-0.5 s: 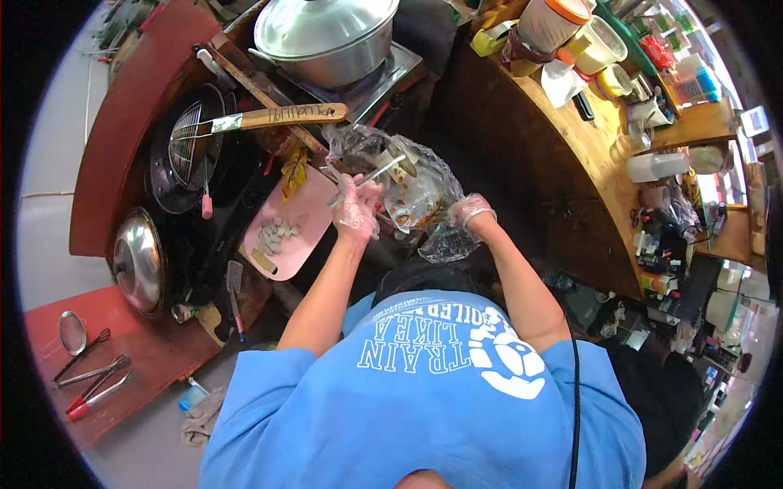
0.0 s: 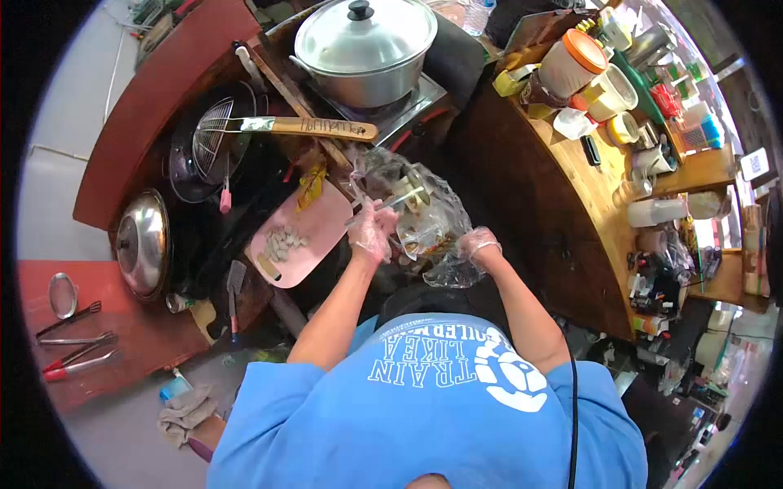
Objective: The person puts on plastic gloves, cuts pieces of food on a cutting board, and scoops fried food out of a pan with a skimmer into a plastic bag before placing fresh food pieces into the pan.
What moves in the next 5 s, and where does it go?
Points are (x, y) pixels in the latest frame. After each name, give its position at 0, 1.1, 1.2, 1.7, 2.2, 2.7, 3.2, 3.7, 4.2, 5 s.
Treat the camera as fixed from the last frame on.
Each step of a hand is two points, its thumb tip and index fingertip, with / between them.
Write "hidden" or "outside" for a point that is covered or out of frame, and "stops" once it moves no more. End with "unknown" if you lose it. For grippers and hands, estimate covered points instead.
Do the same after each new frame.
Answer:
small metal mesh skimmer: (416, 191) (438, 219) (435, 217) (424, 213) (386, 205) (402, 210) (337, 190) (72, 245) (63, 248) (63, 283)
clear plastic bag with scraps: (422, 220) (424, 214) (427, 216) (423, 215) (420, 216) (429, 220) (437, 224) (418, 208) (414, 207) (376, 222)
left hand: (366, 201)/(378, 202) (388, 212)/(402, 217) (389, 213)/(402, 217) (379, 213)/(390, 221) (349, 202)/(354, 209) (375, 233)/(380, 220) (233, 224)/(232, 218) unknown
right hand: (462, 253)/(465, 250) (465, 247)/(469, 246) (467, 242)/(470, 244) (465, 239)/(470, 241) (460, 239)/(463, 244) (463, 244)/(463, 244) (462, 233)/(464, 236) (445, 221)/(445, 225) (437, 231)/(444, 231) (343, 255)/(352, 246)

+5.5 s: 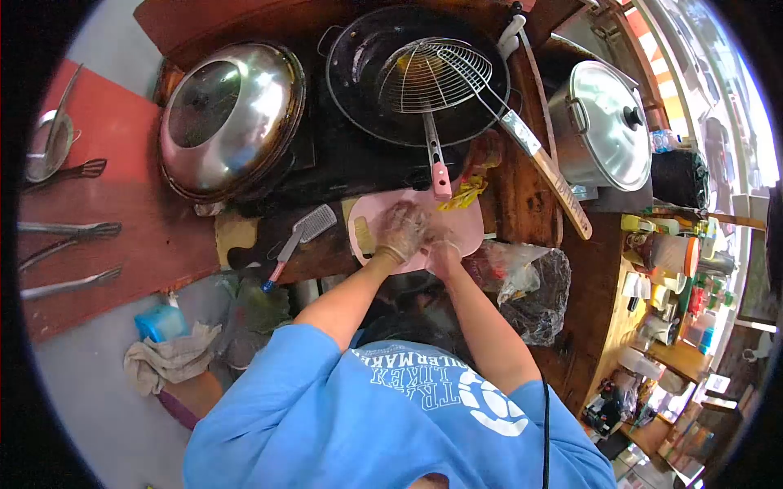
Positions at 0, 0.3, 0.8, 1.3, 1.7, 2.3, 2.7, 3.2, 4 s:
pale cut food pieces: hidden hidden hidden hidden (383, 62) (368, 73) (368, 73) hidden hidden
pink and orange food packet: hidden hidden hidden hidden hidden hidden (326, 409) (326, 409) (326, 444)
left hand: (426, 224)/(419, 208) (435, 223)/(432, 213) (399, 217)/(392, 216) (401, 57)/(381, 57) (387, 10)/(370, 32) (262, 55)/(268, 49) (389, 393)/(388, 389) (377, 412)/(370, 415) (349, 452)/(345, 453)
right hand: (427, 236)/(422, 232) (437, 211)/(428, 205) (406, 212)/(389, 199) (406, 36)/(383, 25) (420, 9)/(393, 20) (574, 13)/outside (453, 342)/(421, 322) (338, 375)/(340, 364) (347, 371)/(343, 364)

